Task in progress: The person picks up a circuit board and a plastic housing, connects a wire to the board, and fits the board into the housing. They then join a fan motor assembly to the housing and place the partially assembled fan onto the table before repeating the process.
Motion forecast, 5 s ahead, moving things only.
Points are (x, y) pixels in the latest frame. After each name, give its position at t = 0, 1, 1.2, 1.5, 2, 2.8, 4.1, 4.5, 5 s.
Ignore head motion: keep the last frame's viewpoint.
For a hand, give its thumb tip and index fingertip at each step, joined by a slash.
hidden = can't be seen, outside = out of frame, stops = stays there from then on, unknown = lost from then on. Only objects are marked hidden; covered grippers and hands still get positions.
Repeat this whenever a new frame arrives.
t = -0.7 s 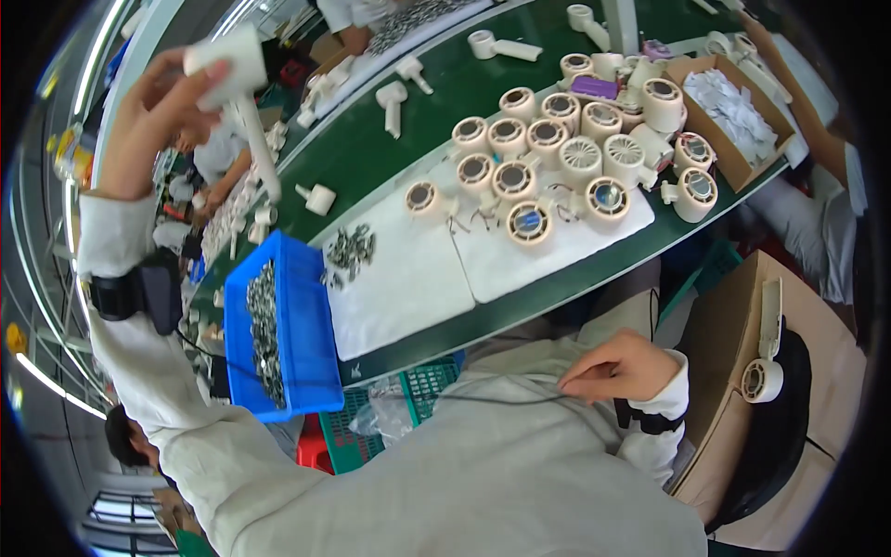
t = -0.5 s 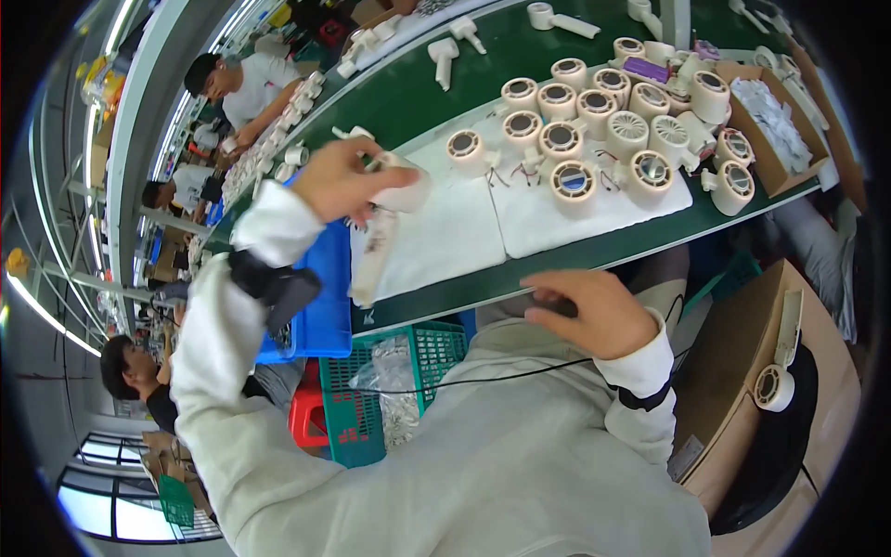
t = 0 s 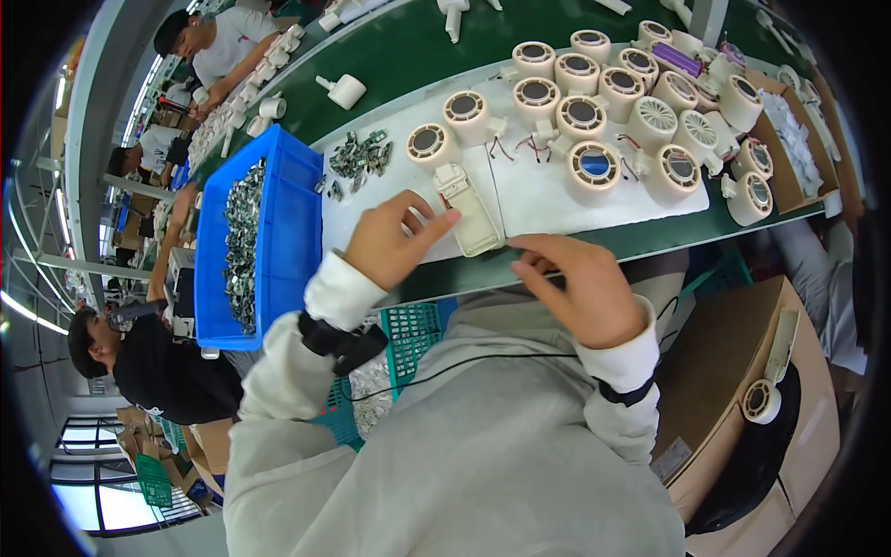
cream handheld fan housing: (452, 188) (452, 218) (452, 217) (459, 216) (457, 218) (463, 211) stops
small green circuit board: hidden hidden hidden hidden (348, 201) (431, 244) (430, 229) (429, 228) (447, 237)
left hand: (448, 223)/(421, 227) (414, 252)/(415, 252) (423, 255)/(422, 249) (374, 216)/(366, 206) (347, 221)/(344, 200) (427, 256)/(428, 230) (429, 246)/(425, 217) (430, 246)/(430, 218) (444, 254)/(444, 225)
right hand: (523, 275)/(521, 249) (436, 250)/(439, 242) (441, 252)/(442, 240) (453, 252)/(450, 241) (459, 254)/(451, 243) (464, 249)/(454, 234) (454, 241)/(441, 215) (455, 247)/(443, 222) (476, 242)/(466, 226)

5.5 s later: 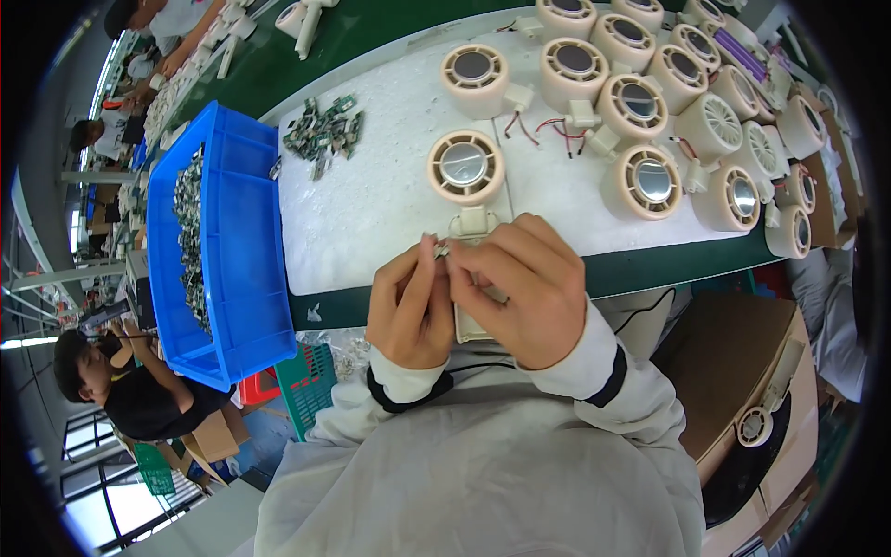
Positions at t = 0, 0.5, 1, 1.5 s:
cream handheld fan housing: (471, 214) (388, 227) outside hidden
left hand: (429, 272)/(427, 241) (349, 256)/(360, 201) outside outside
right hand: (460, 277)/(461, 261) (475, 297)/(485, 260) (475, 327)/(466, 226) (481, 317)/(464, 276)

